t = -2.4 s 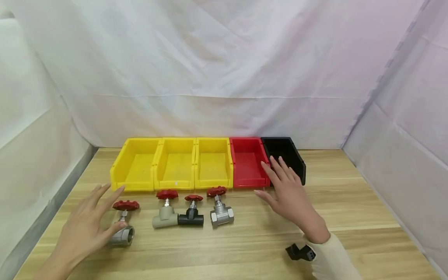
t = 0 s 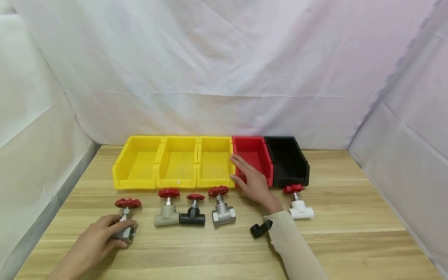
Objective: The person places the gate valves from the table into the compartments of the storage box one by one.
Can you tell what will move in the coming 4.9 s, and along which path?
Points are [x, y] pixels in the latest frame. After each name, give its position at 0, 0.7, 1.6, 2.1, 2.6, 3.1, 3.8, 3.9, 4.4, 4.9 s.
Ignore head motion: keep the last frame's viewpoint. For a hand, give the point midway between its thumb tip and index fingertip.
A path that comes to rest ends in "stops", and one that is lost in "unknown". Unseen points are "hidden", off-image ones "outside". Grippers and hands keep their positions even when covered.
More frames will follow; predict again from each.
steel gate valve with red handwheel: [125, 223] [125, 222] [121, 207] [124, 190] [132, 172] [137, 161] [145, 162] stops
left hand: [129, 236] [129, 236] [125, 222] [127, 204] [134, 184] [140, 172] [148, 170] stops

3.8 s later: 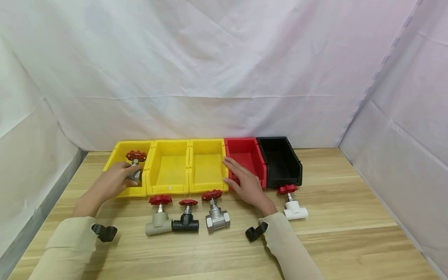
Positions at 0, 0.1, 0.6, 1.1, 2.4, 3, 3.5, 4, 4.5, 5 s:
left hand: [138, 177] [139, 177] [139, 178] [140, 178] [124, 194] [145, 214] [163, 226] [169, 228] stops

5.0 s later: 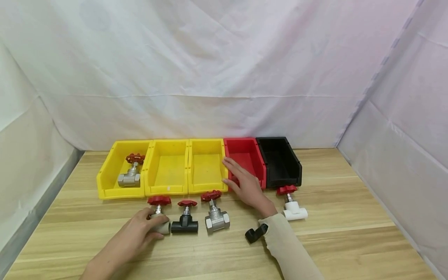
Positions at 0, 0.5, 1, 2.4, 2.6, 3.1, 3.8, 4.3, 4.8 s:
grey plastic gate valve with red handwheel: [158, 218] [158, 218] [157, 216] [167, 168] [170, 166] [173, 167] stops
left hand: [165, 231] [164, 232] [164, 230] [173, 178] [176, 176] [177, 175] [178, 176] [178, 176] [170, 178]

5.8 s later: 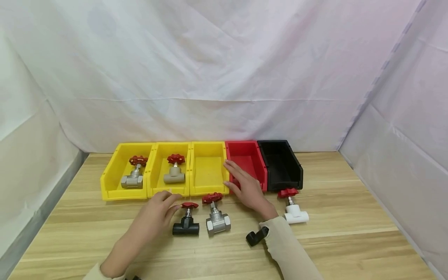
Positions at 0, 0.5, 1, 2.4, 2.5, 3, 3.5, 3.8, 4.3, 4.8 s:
black plastic gate valve with red handwheel: [187, 221] [187, 221] [187, 221] [187, 221] [187, 220] [189, 214] [195, 194] [201, 183] [207, 168] [209, 164]
left hand: [180, 204] [190, 224] [195, 232] [195, 232] [195, 231] [196, 224] [203, 205] [207, 193] [214, 176] [215, 172]

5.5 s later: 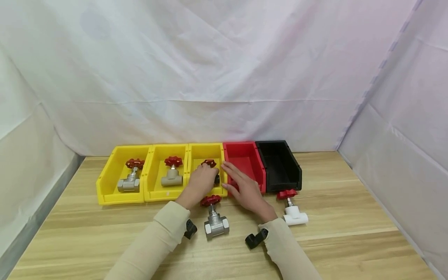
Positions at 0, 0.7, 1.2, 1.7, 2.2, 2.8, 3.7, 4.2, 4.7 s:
left hand: [215, 177] [214, 175] [215, 178] [196, 182] [190, 185] stops
right hand: [222, 177] [222, 177] [222, 177] [221, 177] [222, 177] [222, 177] [224, 179] [216, 212] [208, 231]

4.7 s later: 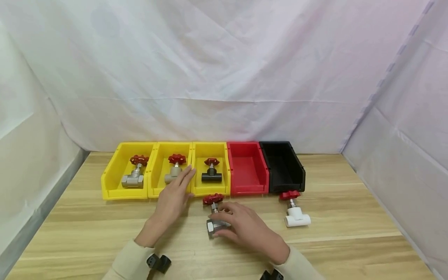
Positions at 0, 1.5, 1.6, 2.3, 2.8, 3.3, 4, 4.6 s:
steel gate valve with red handwheel: [217, 217] [216, 217] [216, 217] [216, 216] [222, 209] [225, 202] [233, 187] [239, 179]
right hand: [210, 229] [207, 232] [207, 232] [208, 232] [214, 224] [217, 216] [226, 201] [231, 191]

